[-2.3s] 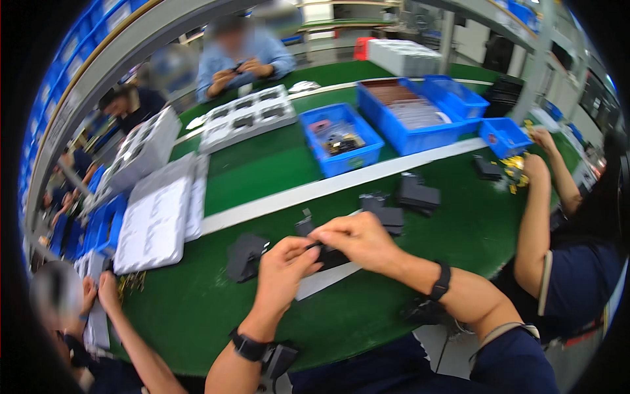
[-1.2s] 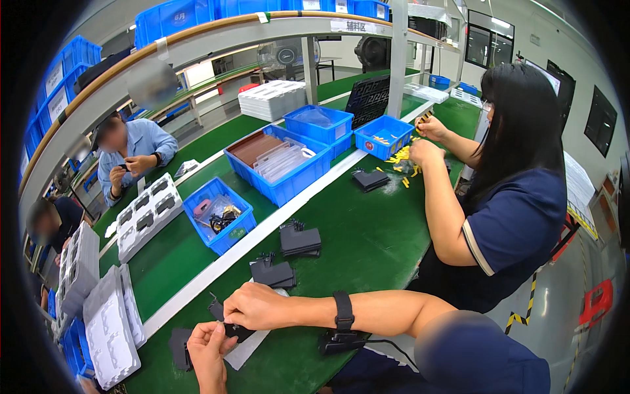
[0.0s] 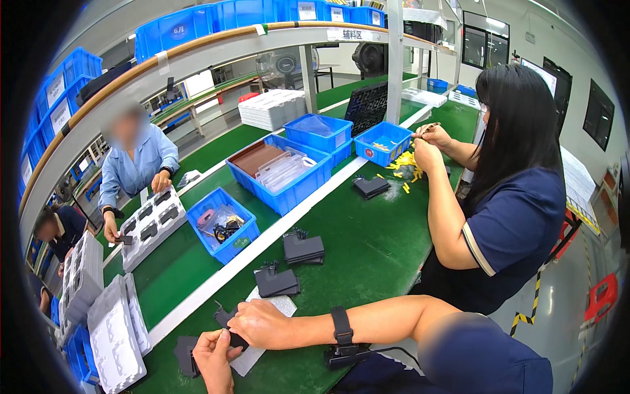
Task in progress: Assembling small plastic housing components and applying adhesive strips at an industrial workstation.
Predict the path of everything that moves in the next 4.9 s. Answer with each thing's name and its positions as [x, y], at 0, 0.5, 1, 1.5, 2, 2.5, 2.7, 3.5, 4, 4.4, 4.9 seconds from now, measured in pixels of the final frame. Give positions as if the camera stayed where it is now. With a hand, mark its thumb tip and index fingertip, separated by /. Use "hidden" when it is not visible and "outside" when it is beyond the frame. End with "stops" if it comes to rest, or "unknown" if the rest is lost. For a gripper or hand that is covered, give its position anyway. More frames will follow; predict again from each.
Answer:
black L-shaped plastic housing piece: [237, 340] [235, 340] [235, 338] [234, 342] [210, 328] [192, 332] [182, 321] [180, 330] [179, 335] [183, 343] [189, 342]
left hand: [223, 330]/[224, 334] [231, 334]/[227, 329] [232, 334]/[224, 326] [220, 335]/[211, 322] [199, 331]/[198, 325] [182, 329]/[183, 322] [175, 326]/[174, 318] [171, 321]/[166, 313] [166, 327]/[162, 318] [169, 336]/[166, 330] [202, 342]/[184, 329]
right hand: [234, 330]/[242, 329] [235, 330]/[237, 326] [242, 329]/[242, 324] [234, 335]/[241, 331] [225, 322]/[236, 323] [243, 324]/[239, 320] [241, 322]/[236, 316] [234, 326]/[230, 316] [244, 324]/[243, 320] [250, 325]/[249, 322] [244, 330]/[241, 328]

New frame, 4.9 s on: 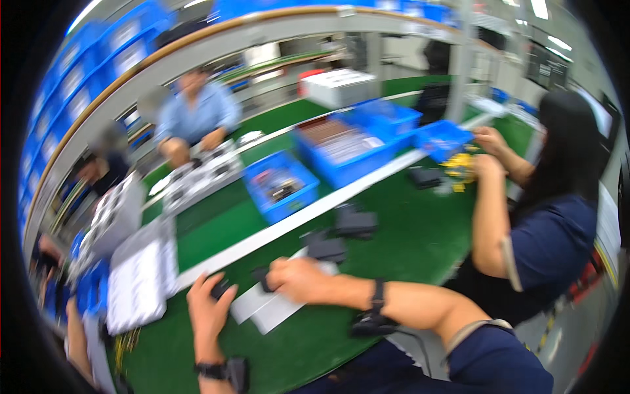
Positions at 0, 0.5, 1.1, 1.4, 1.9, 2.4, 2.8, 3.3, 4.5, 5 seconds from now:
black L-shaped plastic housing piece: [219, 290] [212, 292] [213, 293] [211, 303] stops
black L-shaped plastic housing piece: [265, 279] [265, 279] [264, 282] [262, 284] [262, 295] [269, 293] [276, 295] [278, 293] [276, 295] [270, 295]
left hand: [233, 292]/[218, 277] [221, 290]/[208, 278] [224, 291]/[206, 281] [221, 290]/[201, 274] [258, 297]/[248, 277] [258, 294]/[257, 286] [270, 290]/[269, 285] [269, 285]/[271, 284] [274, 286]/[276, 286] [274, 286]/[273, 286]
right hand: [280, 289]/[278, 286] [280, 287]/[281, 286] [282, 291]/[282, 291] [279, 294]/[281, 293] [278, 301]/[280, 303] [267, 292]/[267, 277] [280, 284]/[277, 282] [283, 277]/[277, 277] [285, 282]/[285, 280] [281, 284]/[278, 279]

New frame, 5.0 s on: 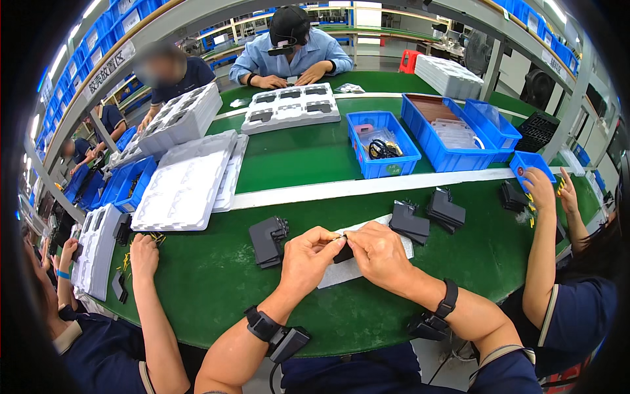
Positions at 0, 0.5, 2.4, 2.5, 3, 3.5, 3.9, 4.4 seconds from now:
black L-shaped plastic housing piece: [344, 250] [345, 247] [268, 242] [274, 237] stops
black L-shaped plastic housing piece: [409, 223] [409, 223] [398, 222] [391, 224] [362, 226] [361, 224] [361, 223] [335, 239]
stack of black plastic housing pieces: [411, 229] [411, 229] [398, 227] [392, 229] [369, 228] [381, 228] [389, 228] [437, 225]
left hand: [342, 241]/[339, 241] [344, 243]/[342, 234] [273, 222]/[268, 212] [271, 220]/[266, 208] [343, 250]/[344, 242] [339, 257]/[339, 249] [338, 259]/[338, 252] [322, 237]/[318, 227]
right hand: [351, 242]/[349, 237] [351, 241]/[355, 234] [406, 234]/[401, 204] [399, 238]/[394, 206] [365, 244]/[361, 214] [367, 237]/[355, 215] [367, 239]/[361, 219] [341, 256]/[342, 240]

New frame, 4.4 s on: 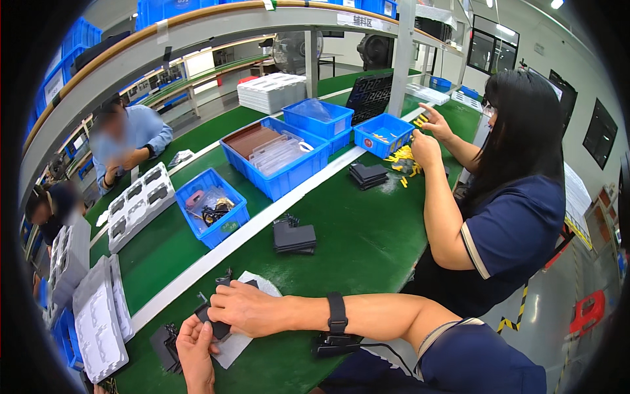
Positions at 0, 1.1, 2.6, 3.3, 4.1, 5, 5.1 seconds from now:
black L-shaped plastic housing piece: [214, 321] [224, 331] [229, 327] [220, 332] [229, 324] [175, 347] [178, 347]
left hand: [207, 323]/[201, 314] [202, 325]/[205, 317] [212, 325]/[213, 322] [209, 325]/[209, 327] [227, 322]/[222, 312] [162, 321]/[161, 320] [166, 321]/[163, 319]
right hand: [233, 329]/[221, 318] [221, 325]/[218, 321] [222, 318]/[222, 316] [221, 323]/[227, 325] [232, 315]/[234, 312] [247, 296]/[250, 284] [253, 297]/[251, 283]

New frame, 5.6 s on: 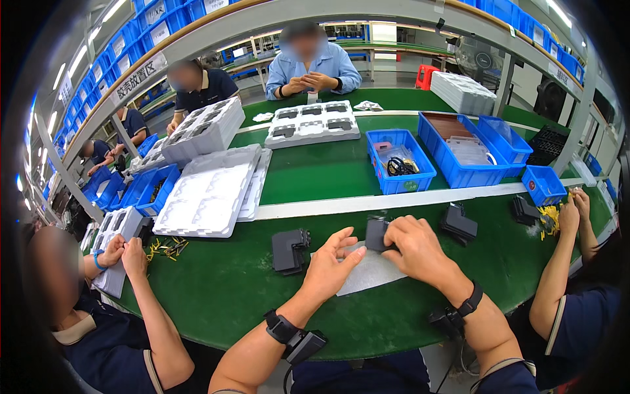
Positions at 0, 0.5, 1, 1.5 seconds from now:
black L-shaped plastic housing piece: [378, 234] [376, 261] [382, 263] [375, 259]
left hand: [363, 250]/[354, 231] [367, 252]/[364, 246] [374, 255]/[373, 252] [367, 248]/[371, 246]
right hand: [390, 252]/[393, 244] [376, 249]/[377, 241] [383, 252]/[383, 247] [390, 248]/[378, 247]

